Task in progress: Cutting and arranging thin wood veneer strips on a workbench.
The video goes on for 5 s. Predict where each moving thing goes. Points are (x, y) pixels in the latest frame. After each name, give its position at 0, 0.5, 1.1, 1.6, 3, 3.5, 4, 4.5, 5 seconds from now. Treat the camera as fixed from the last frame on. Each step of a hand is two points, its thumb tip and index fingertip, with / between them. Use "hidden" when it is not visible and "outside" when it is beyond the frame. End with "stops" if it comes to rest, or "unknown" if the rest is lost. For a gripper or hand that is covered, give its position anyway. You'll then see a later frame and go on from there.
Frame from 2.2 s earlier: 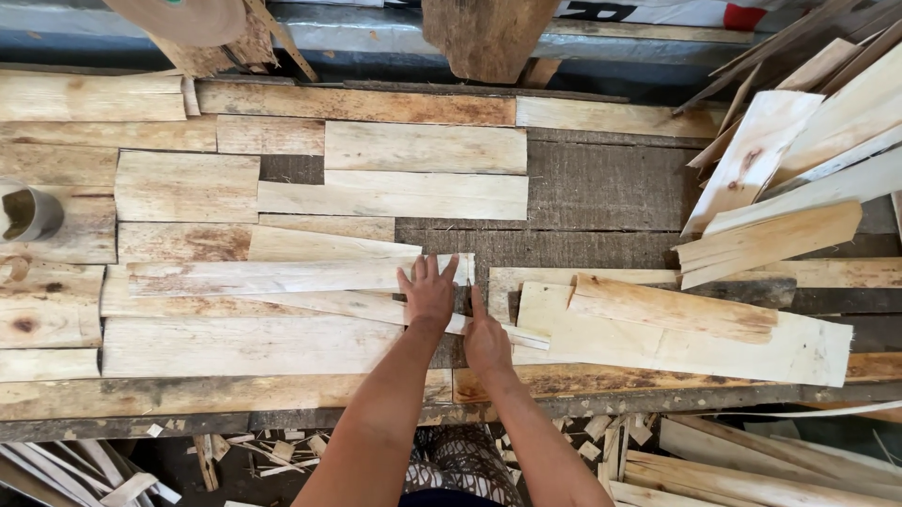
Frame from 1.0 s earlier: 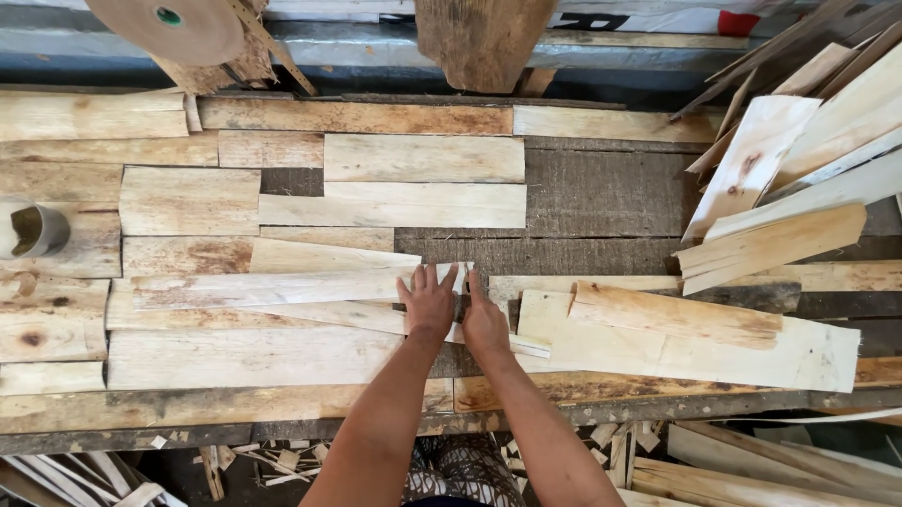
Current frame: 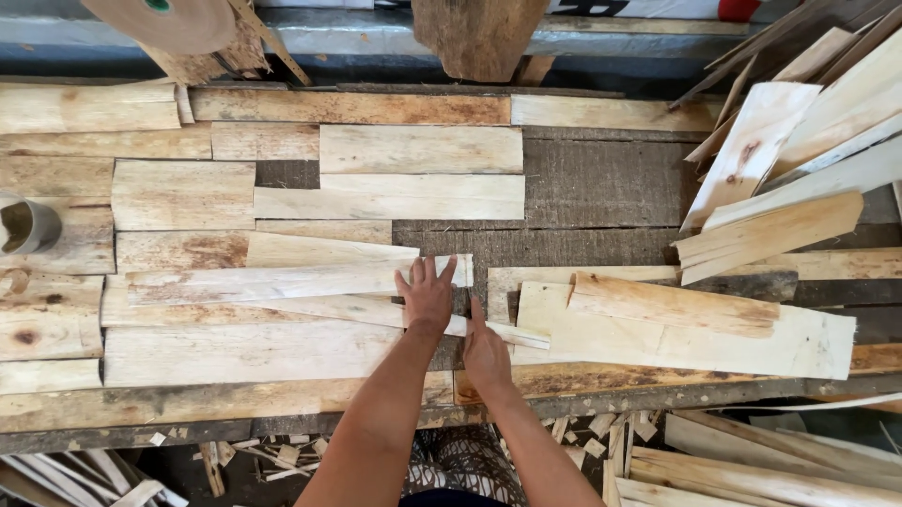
red utility knife: (469, 303) (468, 274) (468, 272) (470, 294) (470, 290) (475, 282) (470, 272) (472, 304) (469, 271)
right hand: (474, 332)/(480, 295) (471, 299)/(479, 261) (472, 296)/(479, 259) (469, 323)/(480, 283) (470, 321)/(477, 282) (474, 308)/(484, 273) (471, 295)/(479, 260) (470, 331)/(481, 299) (470, 294)/(478, 257)

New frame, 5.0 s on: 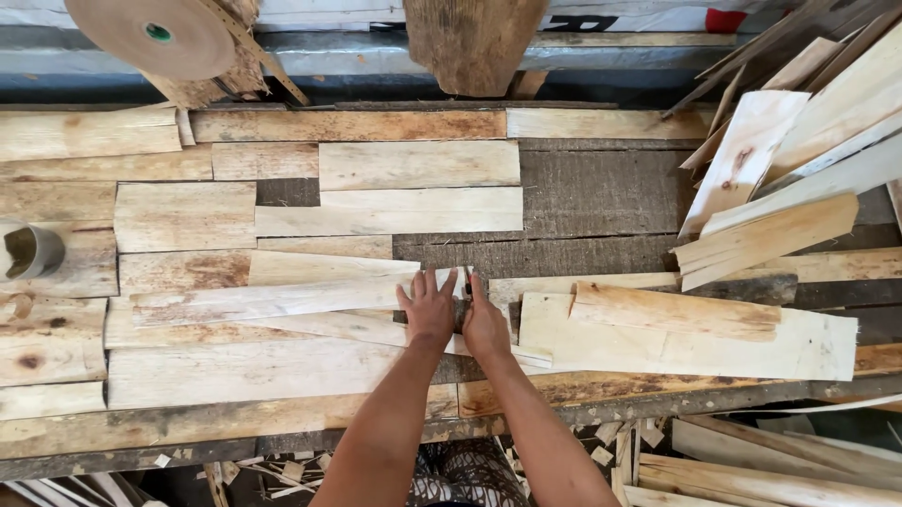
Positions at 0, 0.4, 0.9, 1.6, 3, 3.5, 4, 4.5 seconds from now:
red utility knife: (469, 283) (470, 284) (477, 328) (470, 285) (516, 272) (523, 284) stops
right hand: (471, 306)/(478, 269) (473, 302)/(480, 271) (476, 349)/(485, 319) (472, 305)/(480, 271) (519, 291)/(529, 275) (464, 280)/(465, 271) (475, 278)/(477, 264) (476, 301)/(475, 290)

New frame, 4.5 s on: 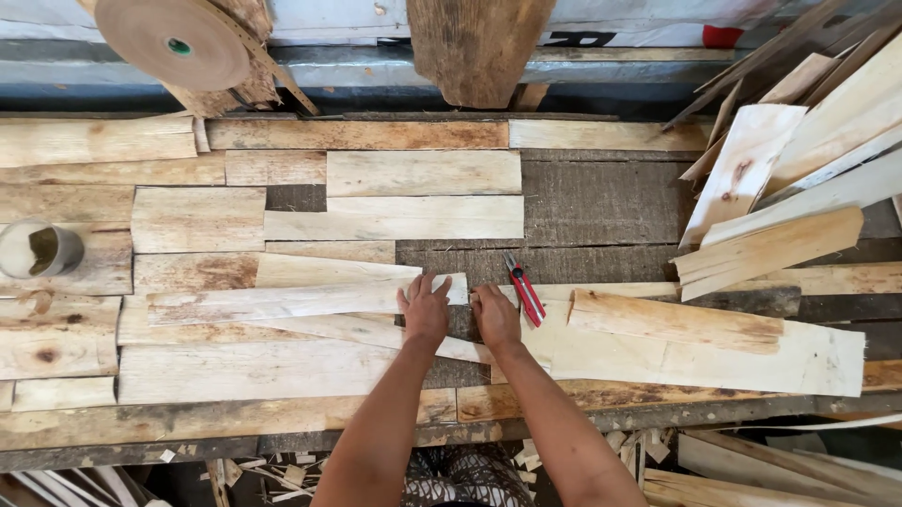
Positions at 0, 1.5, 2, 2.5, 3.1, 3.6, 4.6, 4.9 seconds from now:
left hand: (446, 303)/(448, 279) (414, 321)/(407, 282) (421, 310)/(414, 272) (426, 357)/(412, 372) (423, 374)/(417, 372) (422, 370)/(418, 371) (427, 387)/(422, 377) (420, 367)/(416, 359)
right hand: (475, 304)/(475, 294) (521, 305)/(530, 276) (510, 307)/(519, 278) (438, 400)/(444, 394) (441, 400)/(440, 392) (441, 399)/(441, 392) (508, 324)/(516, 309) (515, 315)/(524, 289)

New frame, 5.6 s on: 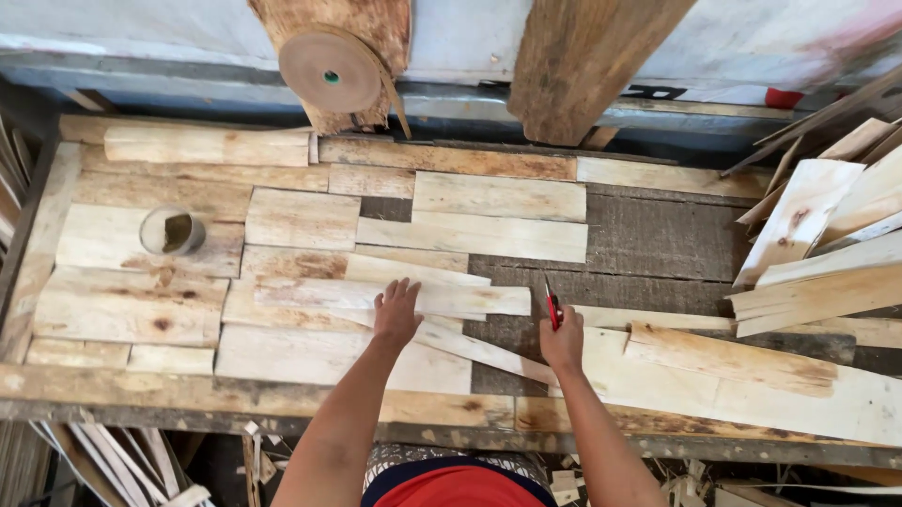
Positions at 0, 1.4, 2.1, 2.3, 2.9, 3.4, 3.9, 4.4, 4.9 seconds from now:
red utility knife: (552, 306) (429, 254) (466, 215) (472, 216) (477, 219) (480, 218) (477, 219) (443, 217) (439, 217)
long pale veneer strip with a reddish stain: (392, 296) (379, 209) (475, 225) (476, 223) (484, 224) stops
left hand: (422, 316)/(417, 282) (406, 256)/(403, 258) (386, 243)/(381, 222) (388, 238)/(385, 214) (384, 242)/(389, 211) stops
right hand: (545, 315)/(558, 305) (400, 272)/(421, 248) (458, 225)/(462, 201) (463, 224)/(468, 201) (468, 223)/(471, 200) (471, 223)/(474, 199) (469, 225)/(472, 200) (428, 221)/(436, 195) (427, 219)/(433, 195)

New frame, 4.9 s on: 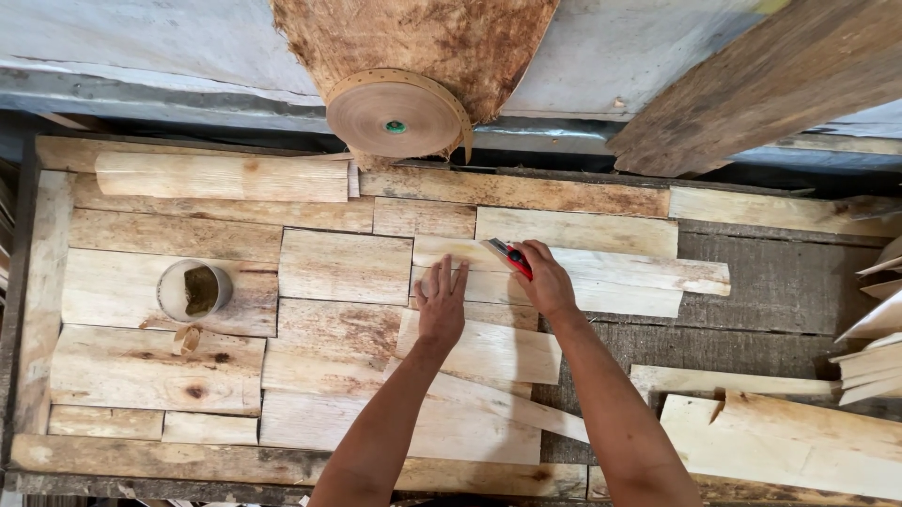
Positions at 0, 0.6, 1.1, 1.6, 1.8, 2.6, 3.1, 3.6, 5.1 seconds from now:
red utility knife: (513, 259) (512, 258) (511, 258) (511, 260) (510, 260) (498, 268) (487, 266) stops
right hand: (511, 275)/(517, 245) (511, 274)/(517, 244) (511, 275)/(516, 244) (512, 275)/(516, 245) (513, 272)/(515, 245) (497, 283)/(501, 273) (486, 289)/(499, 258) (479, 292)/(493, 256) (475, 297)/(496, 256)

